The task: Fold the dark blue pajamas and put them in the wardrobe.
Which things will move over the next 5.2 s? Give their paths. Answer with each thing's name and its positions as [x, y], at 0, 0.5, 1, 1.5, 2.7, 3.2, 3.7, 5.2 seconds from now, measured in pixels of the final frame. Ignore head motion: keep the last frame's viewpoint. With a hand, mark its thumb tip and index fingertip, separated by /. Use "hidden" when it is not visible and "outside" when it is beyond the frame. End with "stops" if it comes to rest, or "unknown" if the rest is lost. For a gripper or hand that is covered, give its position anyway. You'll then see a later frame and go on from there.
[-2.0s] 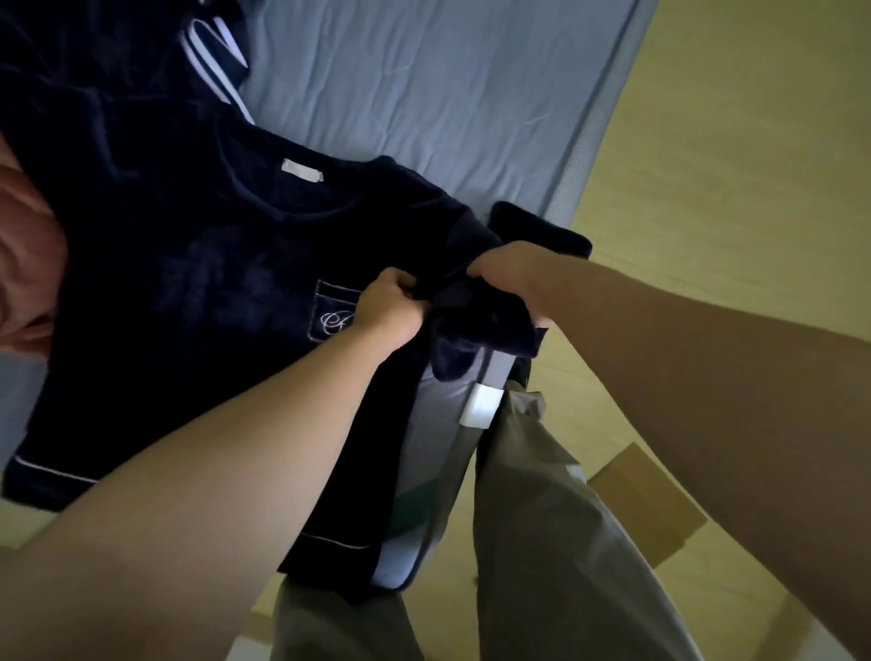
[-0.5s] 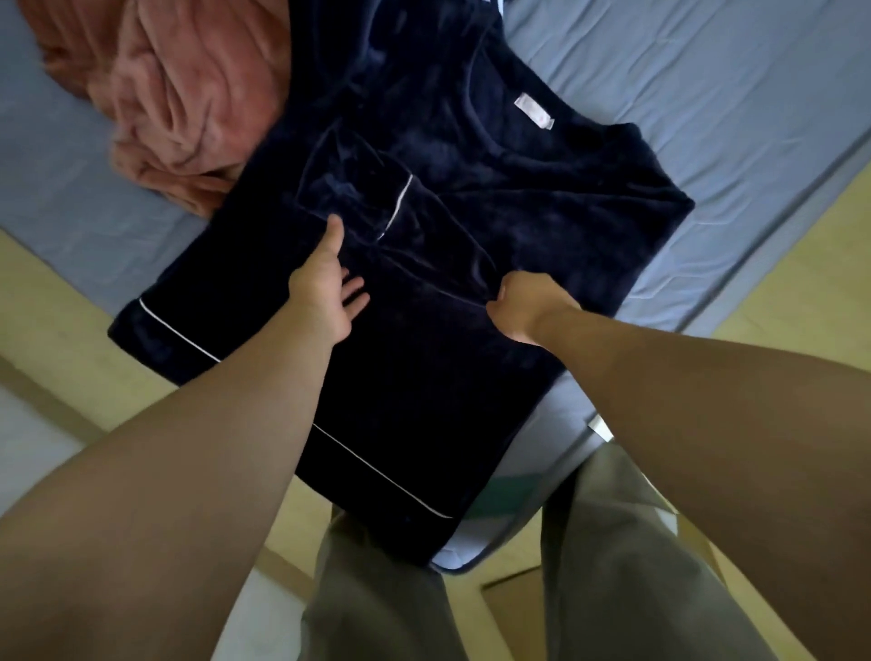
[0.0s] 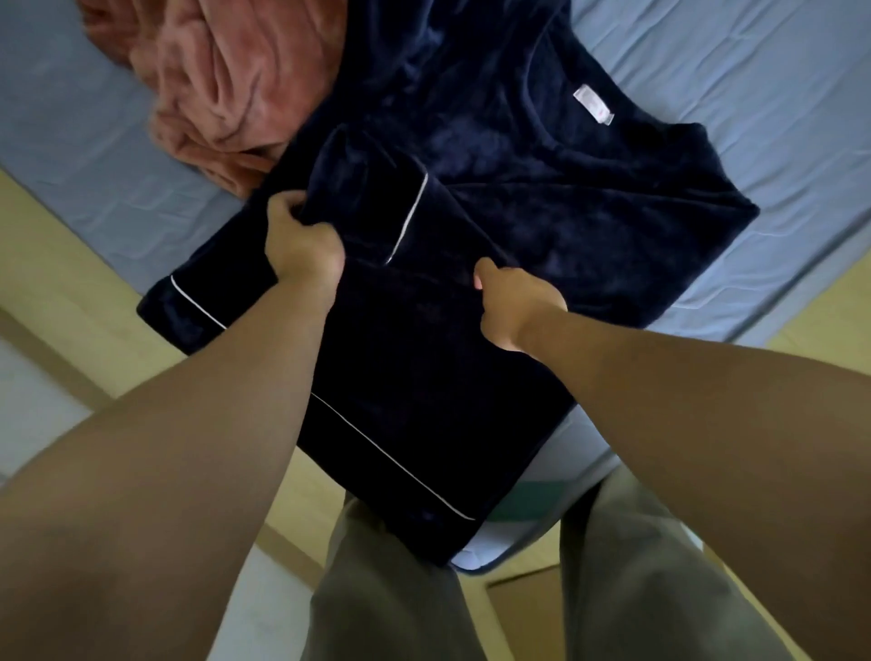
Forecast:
dark blue pajama top: [442, 273] [438, 272] [439, 269] [436, 269] [408, 265] [422, 284] [431, 273] [434, 279]
left hand: [318, 235]/[311, 202] [361, 233]/[351, 253] [326, 253]/[322, 247] [323, 249]/[289, 196] [322, 146]/[361, 168] [386, 190]/[387, 194] [392, 260]/[396, 287] [315, 294]/[306, 291]
right hand: [503, 314]/[484, 278] [472, 256]/[495, 267] [516, 212]/[532, 187] [525, 208]/[540, 190] [393, 108]/[395, 104] [451, 125]/[437, 114] [483, 323]/[468, 319] [486, 489]/[480, 484]

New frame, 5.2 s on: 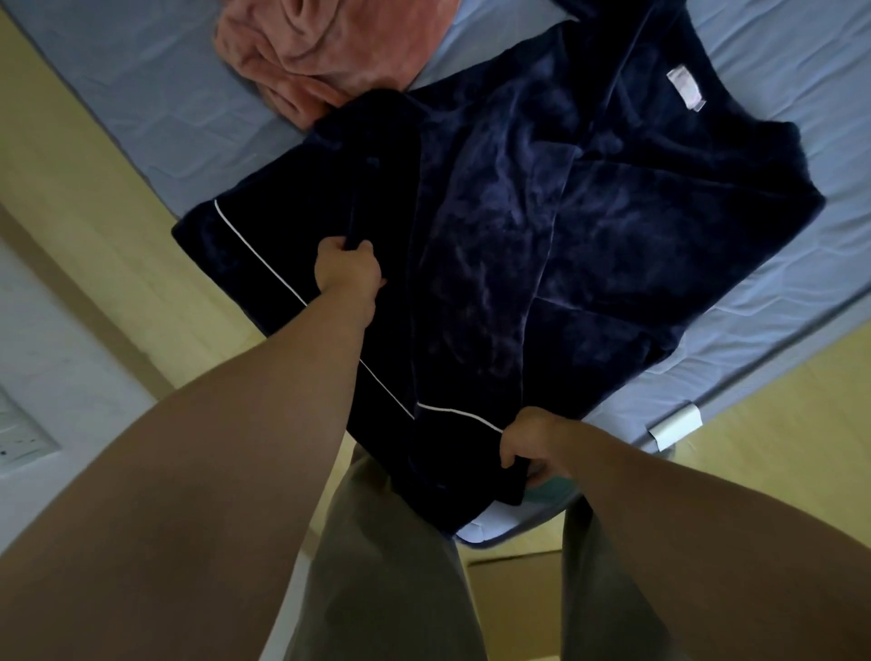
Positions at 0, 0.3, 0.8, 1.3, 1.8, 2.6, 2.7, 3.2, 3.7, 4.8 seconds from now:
dark blue pajama top: [490, 245] [486, 242] [484, 241] [487, 245] [493, 232] [489, 243] [492, 244] [498, 242] [496, 237] [538, 237]
left hand: [364, 242]/[352, 239] [380, 237]/[364, 274] [418, 116]/[396, 133] [409, 67]/[390, 89] [382, 152]/[359, 131] [371, 236]/[344, 237] [371, 232]/[341, 225] [488, 322]/[484, 313] [469, 351]/[458, 338] [502, 254]/[491, 248]
right hand: [510, 464]/[503, 459] [498, 457]/[507, 434] [617, 64]/[616, 85] outside [594, 102]/[605, 123] [539, 377]/[537, 369] [524, 378]/[521, 359] [518, 250]/[522, 279] [556, 272]/[576, 269] [616, 301]/[630, 291]

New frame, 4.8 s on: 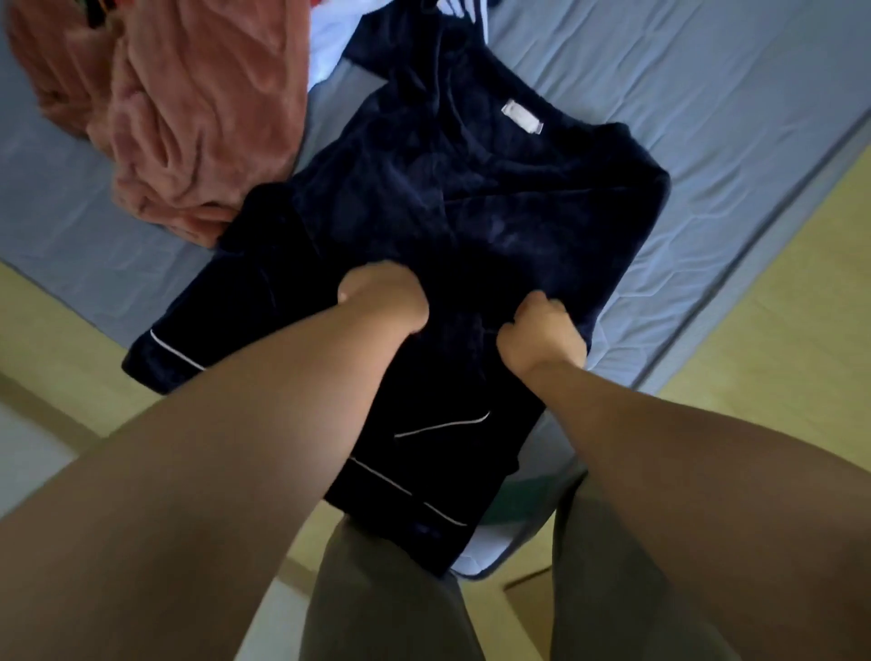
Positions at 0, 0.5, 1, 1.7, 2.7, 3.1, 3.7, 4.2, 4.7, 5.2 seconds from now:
dark blue pajama top: [429, 286] [448, 286] [452, 253] [374, 352] [345, 372] [348, 392] [444, 360] [444, 303] [443, 301] [449, 292]
left hand: [399, 312]/[393, 306] [424, 81]/[397, 26] outside/[405, 3] [231, 277]/[205, 245] [207, 402]/[193, 390] [263, 295]/[280, 217] [376, 388]/[390, 345] [321, 243]/[328, 209] [307, 238]/[319, 188] [323, 310]/[331, 305]
right hand: [514, 323]/[528, 309] [628, 193]/[646, 190] [686, 157]/[699, 130] [454, 468]/[447, 444] [396, 531]/[392, 501] [406, 347]/[425, 289] [549, 340]/[547, 334] [590, 219]/[564, 182] [575, 221]/[588, 167] [590, 238]/[626, 248]

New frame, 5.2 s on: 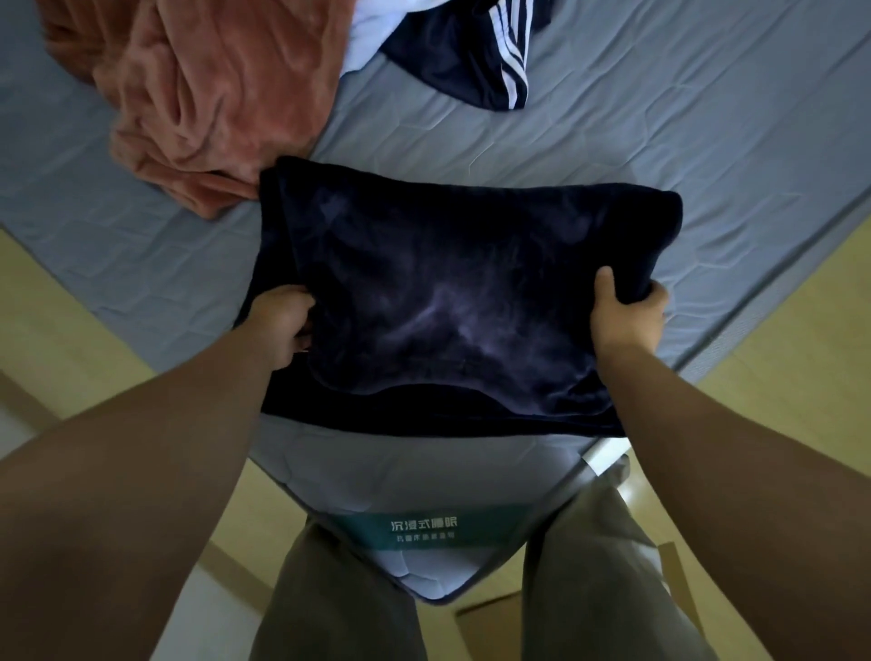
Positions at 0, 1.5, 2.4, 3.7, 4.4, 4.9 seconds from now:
dark blue pajama top: [456, 300] [454, 305] [446, 313] [443, 363] [442, 372] [449, 375]
left hand: [322, 299]/[330, 295] [349, 299]/[337, 287] [333, 244]/[364, 153] [298, 415]/[313, 377] [316, 357]/[297, 285] [269, 366]/[301, 311]
right hand: [606, 267]/[637, 282] [559, 295]/[587, 298] [559, 266]/[553, 177] [581, 434]/[561, 380] [540, 411]/[534, 314] [575, 401]/[550, 339]

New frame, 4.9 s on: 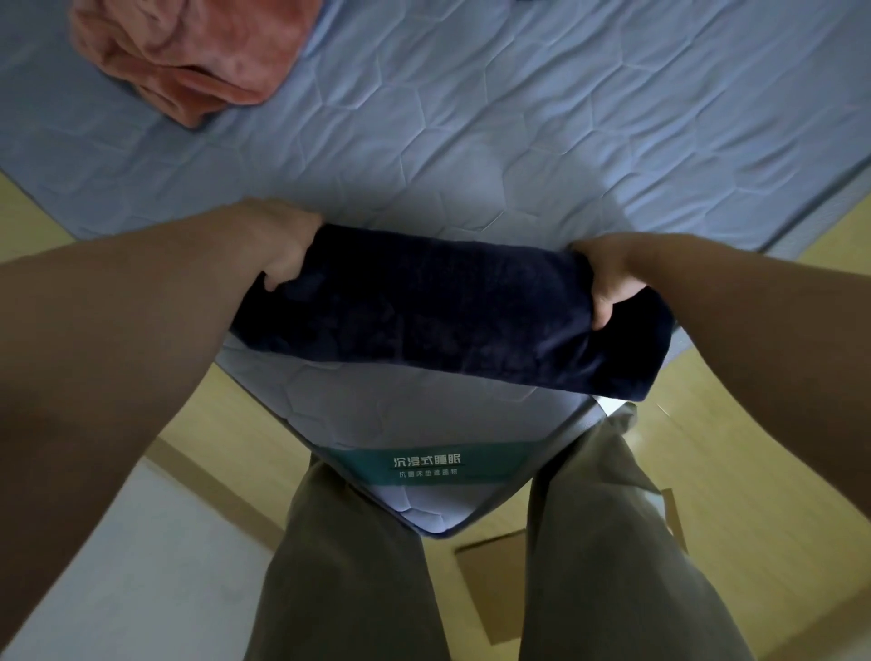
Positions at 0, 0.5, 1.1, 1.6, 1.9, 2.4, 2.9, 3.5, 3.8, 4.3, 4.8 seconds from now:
dark blue pajama top: [456, 307] [430, 157] [435, 225] [457, 236] [459, 275] hidden hidden hidden hidden hidden hidden
left hand: [264, 292]/[296, 236] [198, 233]/[189, 156] [342, 264]/[328, 209] [431, 258]/[404, 214] [457, 311]/[453, 256] unknown
right hand: [591, 334]/[565, 272] [651, 178]/[659, 99] [587, 250]/[602, 246] [576, 250]/[608, 223] [620, 181]/[624, 166] unknown

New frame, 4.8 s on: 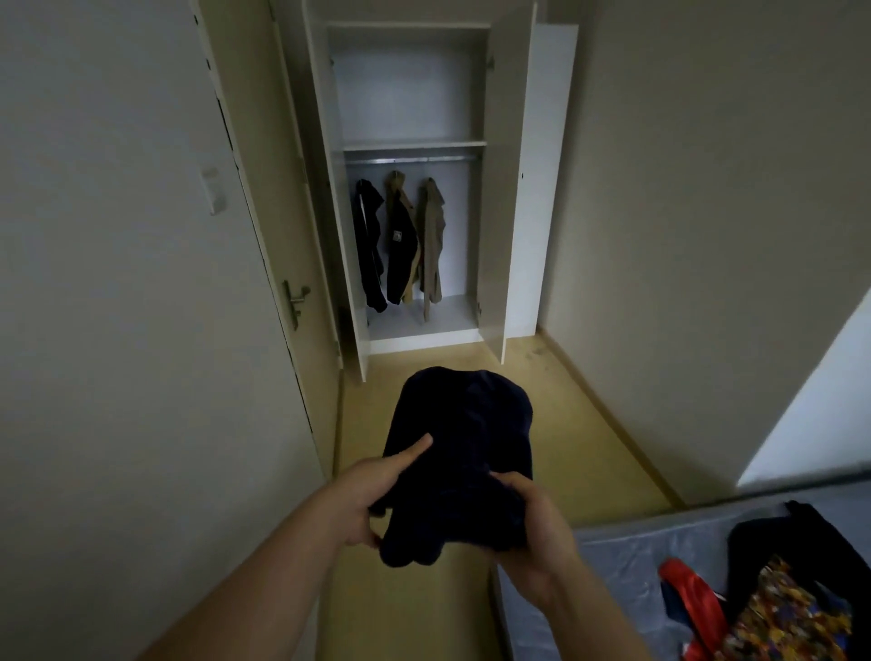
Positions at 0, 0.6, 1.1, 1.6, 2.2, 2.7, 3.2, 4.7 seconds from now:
dark blue pajama top: [456, 461] [403, 235] [419, 181] [413, 137] [409, 107] [406, 124] stops
left hand: [437, 437]/[421, 464] [381, 238]/[395, 267] [404, 186]/[414, 199] [400, 140]/[405, 145] [402, 104]/[402, 111] [396, 118]/[394, 118] [399, 106]/[401, 110] [403, 117]/[399, 114]
right hand: [486, 484]/[468, 480] [417, 239]/[412, 236] [427, 185]/[427, 184] [422, 140]/[420, 140] [417, 112]/[414, 113] [410, 114]/[412, 112] [409, 113]/[408, 115] [407, 137]/[408, 116]

